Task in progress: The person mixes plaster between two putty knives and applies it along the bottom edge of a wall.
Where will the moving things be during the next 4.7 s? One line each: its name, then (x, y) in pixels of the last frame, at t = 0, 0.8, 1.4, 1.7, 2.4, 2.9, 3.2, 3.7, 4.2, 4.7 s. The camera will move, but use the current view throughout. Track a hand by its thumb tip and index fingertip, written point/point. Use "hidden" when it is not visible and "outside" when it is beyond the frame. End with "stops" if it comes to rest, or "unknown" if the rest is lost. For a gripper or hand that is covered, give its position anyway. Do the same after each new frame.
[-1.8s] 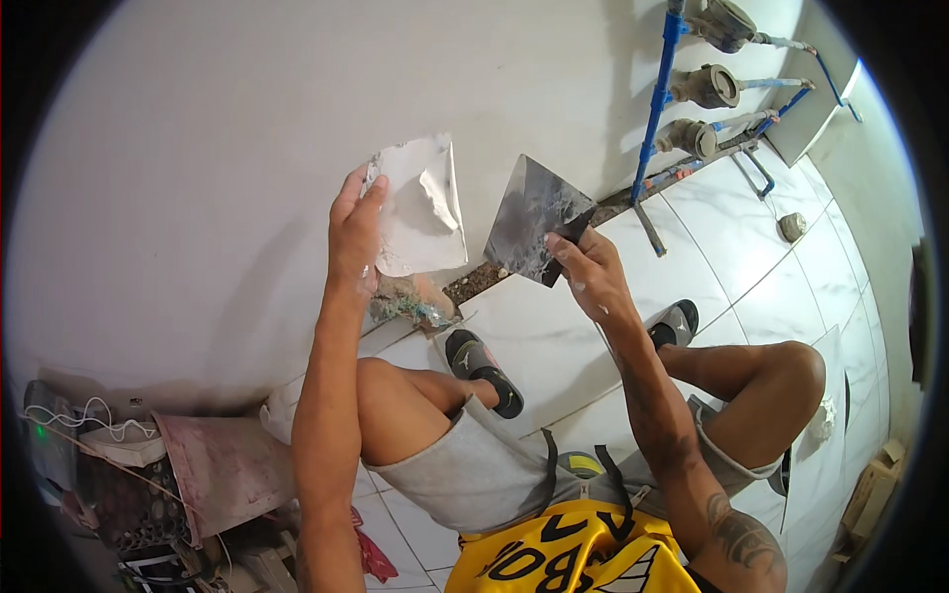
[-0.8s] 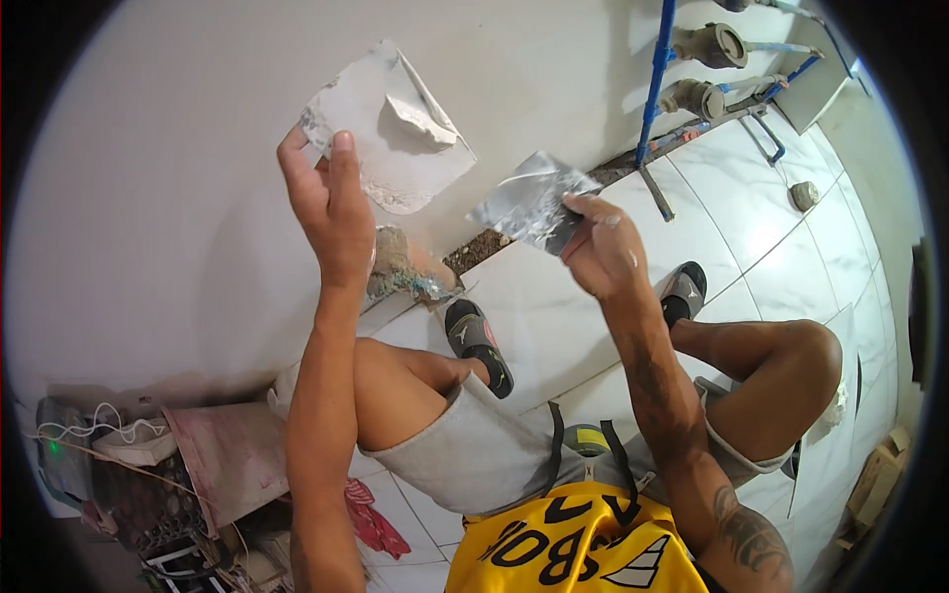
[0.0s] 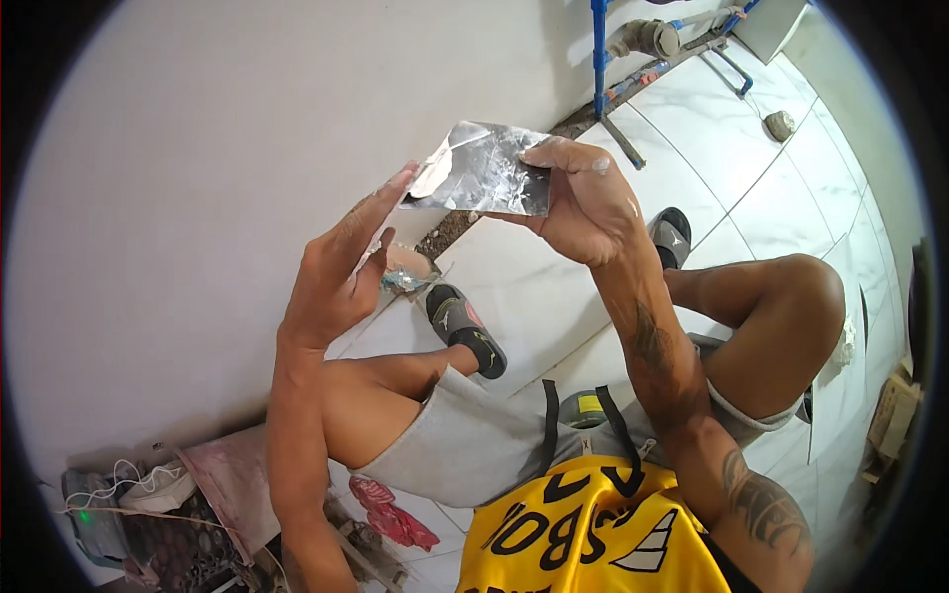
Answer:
wide putty knife coated in white plaster: (397, 211) (393, 200) (381, 185) (383, 215) (353, 214) (363, 206) (348, 216) (400, 238) (327, 210) (341, 208)
shiny steel putty knife with black grip: (486, 170) (473, 182) (533, 98) (426, 202) (472, 161) (410, 224) (492, 136) (478, 182) (477, 231) (448, 185)
left hand: (385, 244)/(403, 179) (379, 231)/(396, 180) (347, 196)/(345, 176) (350, 194)/(369, 171) (316, 192)/(330, 170) (349, 186)/(375, 169) (316, 186)/(339, 166) (380, 196)/(398, 178) (299, 188)/(323, 168) (311, 189)/(335, 170)
right hand: (532, 147)/(500, 144) (524, 162)/(502, 150) (557, 141)/(548, 119) (454, 238)/(425, 181) (512, 185)/(472, 142) (447, 251)/(404, 233) (510, 165)/(491, 145) (501, 149)/(477, 155) (478, 195)/(471, 199) (486, 205)/(444, 180)

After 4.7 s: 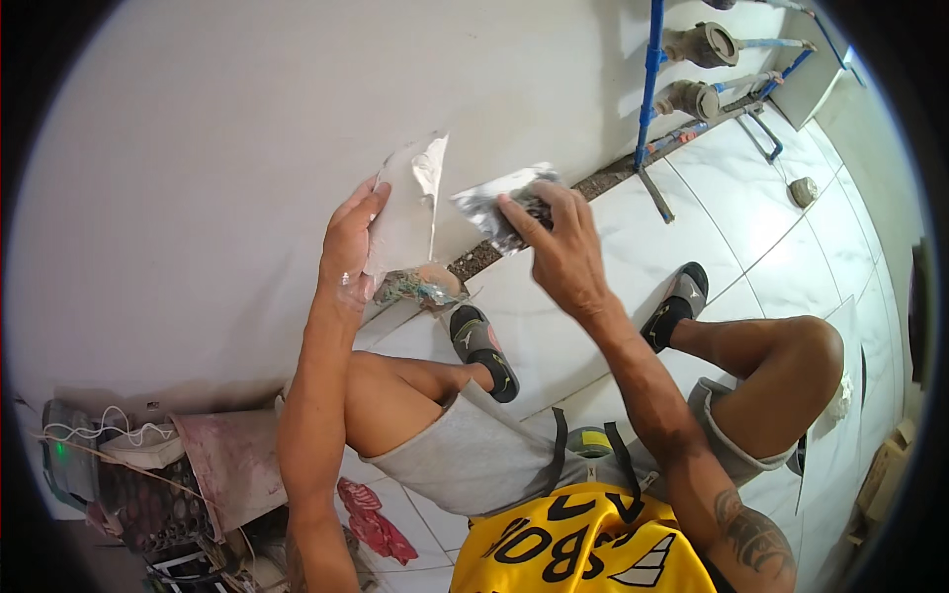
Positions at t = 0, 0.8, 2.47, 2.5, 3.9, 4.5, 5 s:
wide putty knife coated in white plaster: (406, 208) (474, 226) (401, 222) (401, 221) (377, 219) (335, 277) (326, 304)
shiny steel putty knife with black grip: (507, 206) (517, 229) (515, 204) (522, 199) (516, 228) (496, 272) (487, 259)
left hand: (384, 184)/(405, 172) (435, 247)/(445, 219) (376, 191)/(392, 185) (375, 191)/(389, 185) (351, 187)/(368, 182) (307, 238)/(309, 225) (295, 270)/(305, 255)
right hand: (536, 231)/(506, 201) (546, 215)/(514, 204) (553, 231)/(520, 197) (559, 227)/(527, 192) (532, 238)/(522, 235) (504, 269)/(502, 268) (493, 258)/(490, 259)

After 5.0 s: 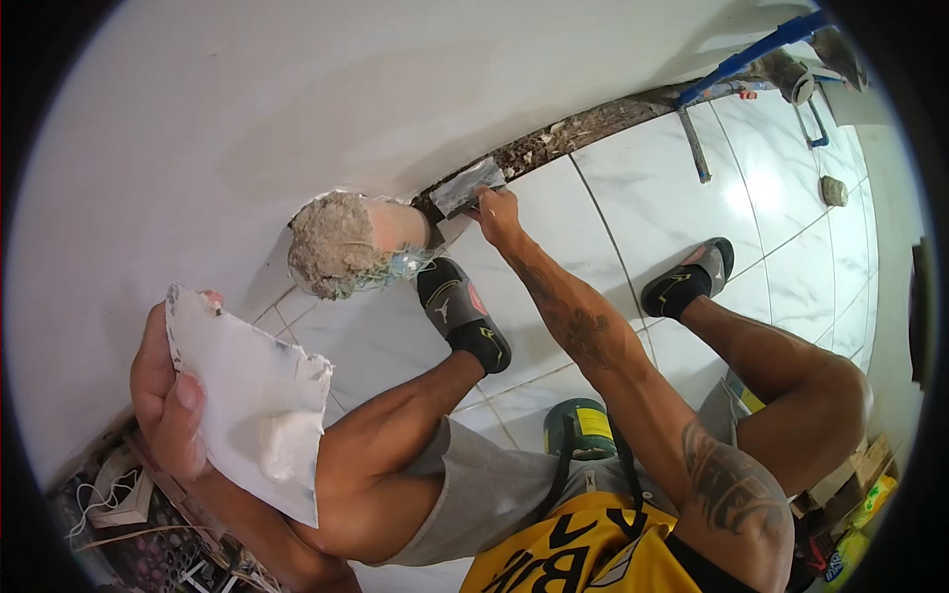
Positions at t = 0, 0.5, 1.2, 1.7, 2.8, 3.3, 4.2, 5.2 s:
wide putty knife coated in white plaster: (252, 397) (249, 404) (243, 410) (238, 406) (242, 419) (245, 398) (259, 388) (256, 400)
shiny steel putty knife with black grip: (469, 188) (465, 186) (445, 180) (438, 164) (476, 173) (459, 153) (493, 181) (467, 187)
left hand: (180, 382)/(193, 288) (180, 395)/(194, 299) (174, 404)/(180, 304) (173, 399)/(178, 299) (175, 401)/(189, 316) (175, 398)/(184, 287) (185, 386)/(198, 275) (178, 400)/(192, 294)
right hand: (478, 188)/(472, 187) (470, 183)/(466, 181) (453, 167)/(448, 161) (436, 152)/(430, 147) (479, 174)/(474, 168) (468, 138)/(457, 133) (507, 179)/(499, 179) (479, 184)/(471, 183)

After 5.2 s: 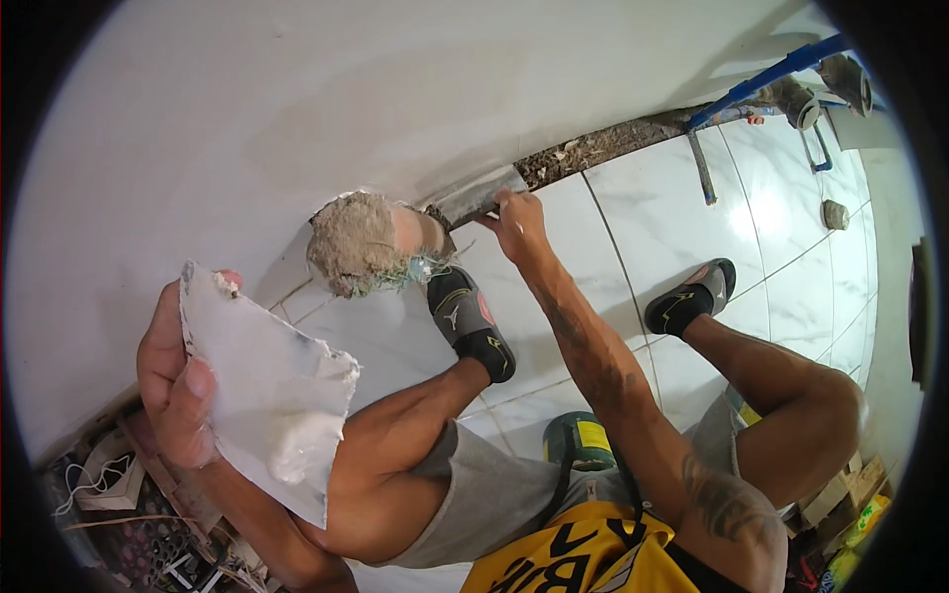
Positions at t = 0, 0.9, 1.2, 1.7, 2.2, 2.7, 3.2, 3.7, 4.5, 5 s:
wide putty knife coated in white plaster: (271, 385) (270, 383) (265, 374) (267, 373) (286, 362) (267, 361) (260, 349) (271, 328) (361, 228) (445, 207)
shiny steel putty knife with black grip: (482, 197) (472, 179) (474, 155) (508, 188) (529, 167) (526, 141) (471, 215) (500, 216) (642, 220) (743, 257)
left hand: (192, 378)/(212, 276) (197, 372)/(207, 266) (189, 358)/(206, 259) (191, 361)/(201, 260) (209, 351)/(221, 240) (189, 342)/(202, 246) (182, 328)/(195, 242) (192, 296)/(208, 230) (335, 134)/(371, 110) (439, 116)/(447, 101)
right hand: (495, 196)/(487, 193) (491, 153)/(485, 160) (501, 139)/(484, 138) (522, 184)/(517, 179) (517, 163)/(519, 157) (558, 135)/(541, 126) (483, 207)/(478, 206) (520, 217)/(512, 213) (660, 242)/(642, 213) (744, 296)/(758, 258)

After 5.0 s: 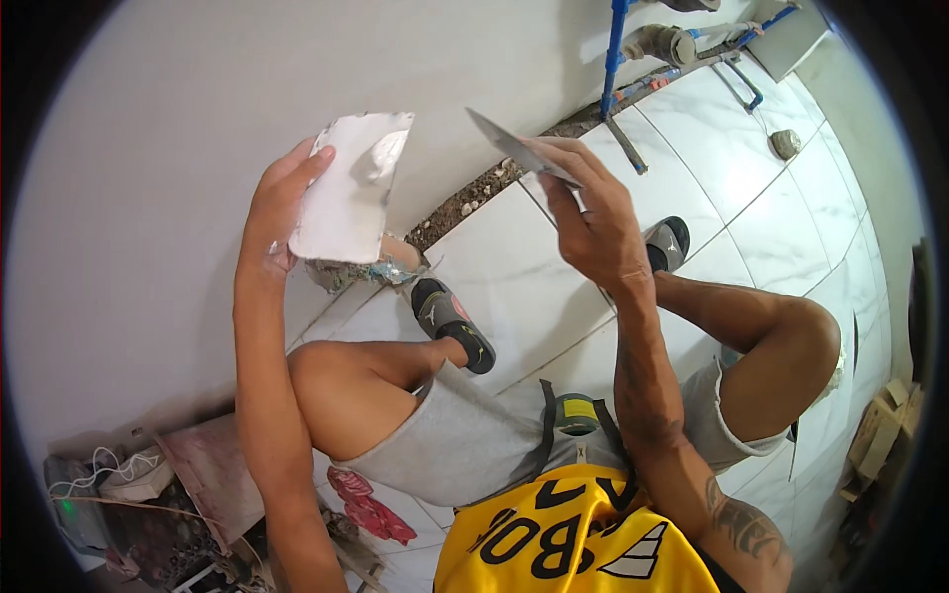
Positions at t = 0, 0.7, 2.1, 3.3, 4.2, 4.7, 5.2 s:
wide putty knife coated in white plaster: (351, 188) (365, 185) (363, 176) (390, 214) (381, 224) (394, 220) (386, 223)
shiny steel putty knife with black grip: (519, 148) (539, 153) (451, 152) (508, 180) (505, 183) (517, 179) (501, 172)
left hand: (331, 144)/(348, 139) (345, 147)/(360, 143) (334, 141)/(353, 138) (358, 195)/(369, 178) (349, 209)/(363, 188) (361, 205)/(377, 182) (353, 210)/(368, 183)
right hand: (550, 176)/(527, 142) (561, 183)/(542, 149) (512, 145)/(459, 147) (518, 180)/(516, 176) (499, 197)/(508, 182) (517, 180)/(520, 176) (508, 166)/(505, 161)

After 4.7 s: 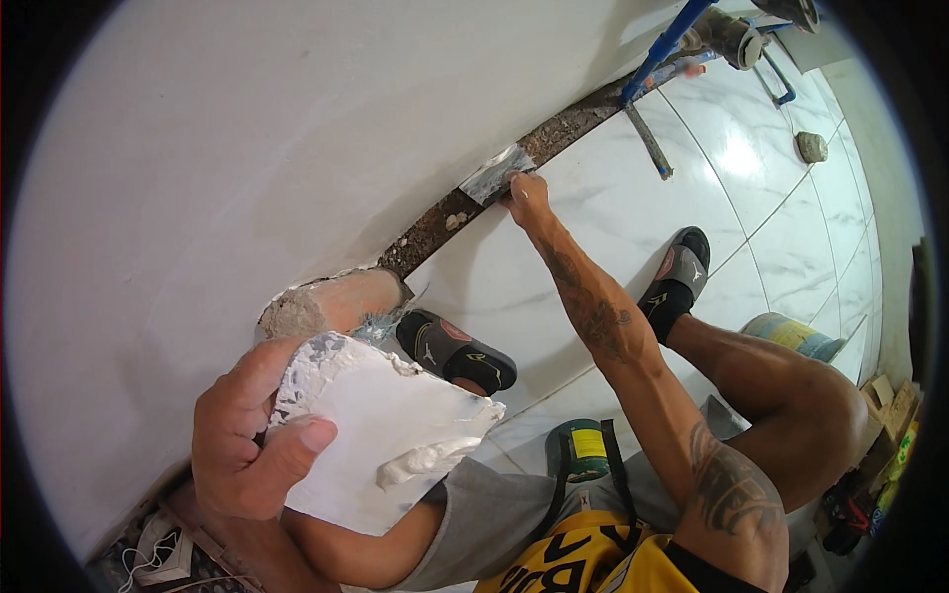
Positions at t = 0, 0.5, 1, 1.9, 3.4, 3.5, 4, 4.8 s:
wide putty knife coated in white plaster: (377, 430) (367, 442) (368, 446) (376, 445) (376, 448) (373, 453) (369, 463) (365, 455)
shiny steel putty knife with black grip: (497, 176) (479, 172) (470, 164) (499, 191) (479, 162) (475, 161) (459, 140) (469, 201)
left hand: (319, 428)/(324, 338) (311, 440)/(311, 348) (312, 452)/(319, 363) (323, 445)/(331, 355) (324, 448)/(328, 361) (322, 453)/(329, 365) (320, 461)/(332, 370) (313, 457)/(322, 369)
right hand: (498, 178)/(501, 172) (488, 166)/(482, 157) (475, 155)/(469, 145) (510, 185)/(506, 180) (486, 153)/(479, 146) (483, 149)/(474, 142) (471, 119)/(461, 126) (476, 200)/(469, 193)

